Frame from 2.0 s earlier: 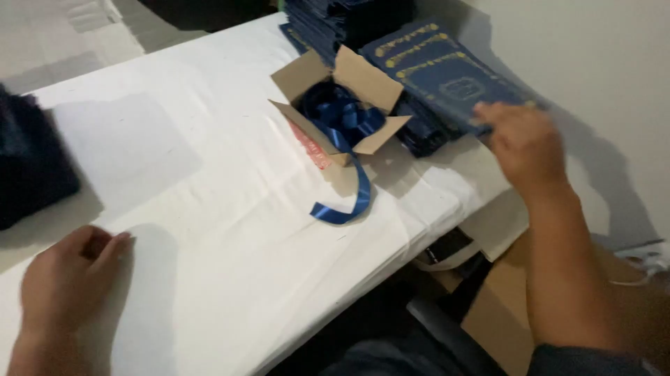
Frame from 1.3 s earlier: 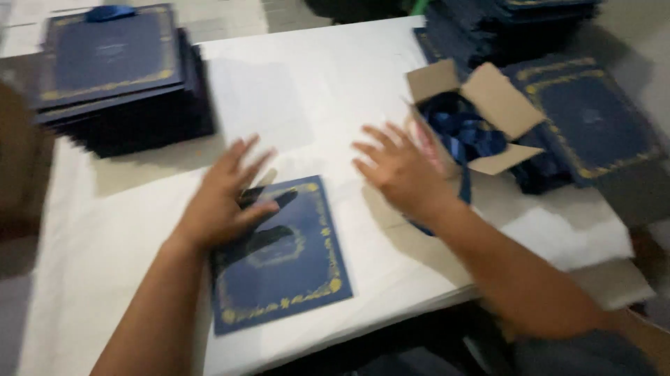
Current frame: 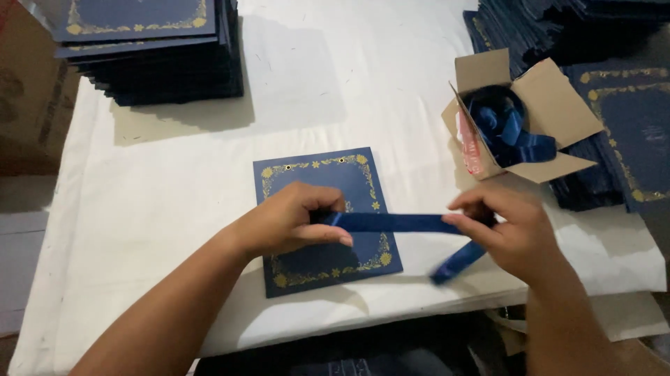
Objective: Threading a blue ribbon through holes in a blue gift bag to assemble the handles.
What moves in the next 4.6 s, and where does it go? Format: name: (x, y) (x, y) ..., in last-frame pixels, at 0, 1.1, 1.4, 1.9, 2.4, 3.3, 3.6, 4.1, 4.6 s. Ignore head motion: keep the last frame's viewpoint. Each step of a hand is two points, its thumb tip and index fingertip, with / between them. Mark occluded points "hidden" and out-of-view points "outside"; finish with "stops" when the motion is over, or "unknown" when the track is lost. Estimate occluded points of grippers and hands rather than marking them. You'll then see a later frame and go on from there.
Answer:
blue satin ribbon strip: (414, 222) (463, 219) (456, 207) (457, 203) (461, 206) (469, 207) (472, 208) stops
left hand: (351, 242)/(325, 230) (345, 197)/(347, 182) (353, 184)/(350, 175) (336, 176)/(340, 163) (326, 169)/(327, 163) (338, 170)/(334, 148) (336, 174)/(338, 169) (325, 162)/(336, 159) (336, 181)/(340, 164)
right hand: (449, 224)/(451, 214) (319, 211)/(314, 168) (340, 184)/(337, 150) (347, 173)/(341, 170) (351, 172)/(370, 128) (356, 174)/(354, 169) (349, 188)/(353, 176) (350, 183)/(348, 184) (349, 182)/(347, 183)

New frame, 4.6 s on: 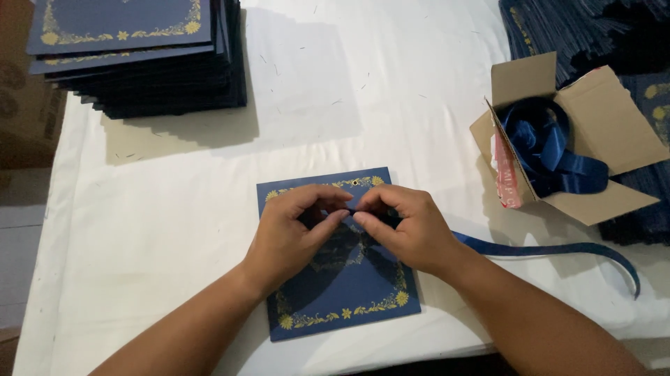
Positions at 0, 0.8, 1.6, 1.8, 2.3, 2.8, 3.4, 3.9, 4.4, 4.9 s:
navy gift bag with gold border: (338, 252) (338, 252) (338, 252) (338, 252) (338, 252) (338, 252) (338, 252) (338, 245) (331, 275) (352, 268)
blue satin ribbon strip: (497, 250) (499, 255) (497, 240) (499, 241) (501, 245) (503, 243) (506, 245) (518, 250) stops
left hand: (344, 214)/(349, 195) (343, 215)/(349, 206) (339, 223)/(348, 218) (344, 229)/(353, 225) (342, 227)/(352, 226) (348, 222)/(350, 222) (346, 225)/(348, 233) (346, 187)/(341, 167) (340, 207)/(338, 190) (351, 198)/(353, 184)
right hand: (358, 214)/(356, 213) (358, 212)/(357, 212) (360, 219)/(353, 220) (366, 207)/(351, 217) (359, 218)/(356, 225) (359, 215)/(357, 222) (357, 222)/(356, 220) (370, 196)/(366, 196) (366, 197)/(365, 197) (371, 193)/(373, 196)

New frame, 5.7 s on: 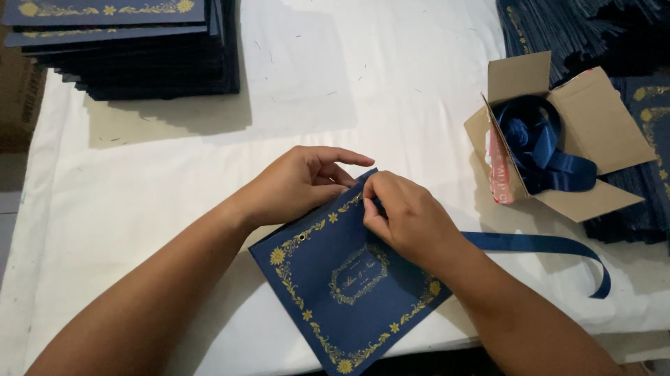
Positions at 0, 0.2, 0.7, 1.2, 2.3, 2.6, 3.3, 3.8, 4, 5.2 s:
navy gift bag with gold border: (358, 274) (363, 277) (365, 281) (366, 282) (369, 284) (368, 285) (368, 280) (376, 285) stops
blue satin ribbon strip: (508, 241) (508, 242) (507, 242) (502, 237) (367, 162) (302, 148) (291, 122) (318, 134) (359, 155) (337, 184)
left hand: (346, 195)/(374, 165) (351, 198)/(377, 167) (347, 198)/(371, 163) (333, 186)/(335, 116) (353, 163)/(359, 161) (272, 111)/(290, 124) (204, 70)/(201, 35) (220, 107)/(228, 117) (314, 170)/(310, 158) (323, 177)/(328, 165)
right hand: (364, 196)/(371, 203) (362, 198)/(369, 202) (358, 205)/(361, 205) (348, 224)/(358, 186) (380, 191)/(376, 185) (388, 171)/(374, 171) (348, 202)/(354, 194) (376, 171)/(374, 169) (424, 157)/(404, 125) (348, 179)/(349, 179)

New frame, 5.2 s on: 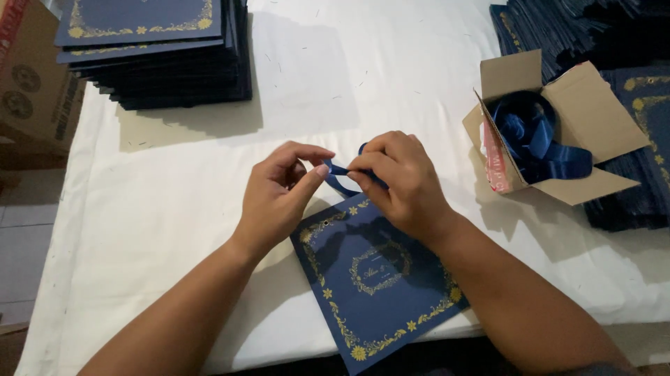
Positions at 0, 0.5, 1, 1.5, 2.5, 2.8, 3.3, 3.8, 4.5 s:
blue satin ribbon strip: (340, 173) (354, 175) (358, 180) (357, 180) (361, 183) stops
left hand: (327, 168)/(332, 157) (335, 178)/(340, 170) (337, 176)/(340, 171) (334, 179)/(337, 170) (336, 186)/(341, 176) (336, 184)/(343, 176) (327, 184)/(341, 181) (329, 181)/(336, 162) (338, 185)/(342, 186)
right hand: (350, 168)/(351, 169) (340, 178)/(339, 168) (350, 174)/(344, 175) (352, 171)/(346, 176) (354, 182)/(348, 180) (352, 184)/(346, 183) (349, 186)/(345, 185) (347, 174)/(344, 182) (345, 179)/(341, 183)

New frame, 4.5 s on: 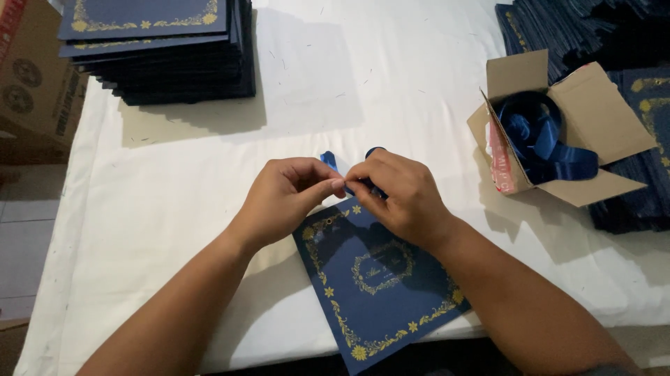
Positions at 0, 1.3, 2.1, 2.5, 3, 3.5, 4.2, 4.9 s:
navy gift bag with gold border: (383, 267) (383, 267) (383, 266) (384, 266) (385, 245) (387, 245) (390, 254) (389, 256)
blue satin ribbon strip: (370, 185) (375, 153) (377, 151) (377, 156) (391, 147) (395, 151) (395, 153) (388, 156)
left hand: (341, 184)/(346, 184) (333, 188)/(337, 191) (318, 209)/(316, 208) (325, 214)/(324, 213) (338, 198)/(335, 203) (329, 198)/(338, 206) (336, 221)/(341, 212) (333, 224)/(338, 211)
right hand: (350, 177)/(346, 181) (346, 183)/(344, 183) (350, 187)/(351, 186) (349, 190)/(352, 192) (342, 206)/(350, 205) (343, 210)/(348, 205) (343, 216)/(351, 218) (338, 230)/(339, 214)

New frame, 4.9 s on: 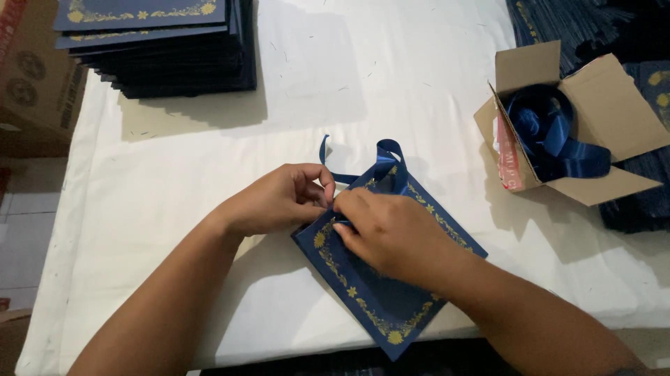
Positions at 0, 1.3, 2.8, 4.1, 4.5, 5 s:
navy gift bag with gold border: (390, 254) (388, 256) (352, 276) stops
blue satin ribbon strip: (390, 151) (407, 152) (354, 225) (337, 219) (346, 221) (344, 214)
left hand: (334, 221)/(339, 208) (321, 199)/(325, 176) (304, 148)/(298, 156) (308, 162)/(301, 164) (308, 160)/(301, 162) (304, 152)/(298, 159)
right hand: (339, 227)/(340, 211) (343, 249)/(333, 185) (369, 149)/(373, 155) (361, 213)/(363, 208) (369, 183)/(349, 181) (367, 179)/(374, 183)

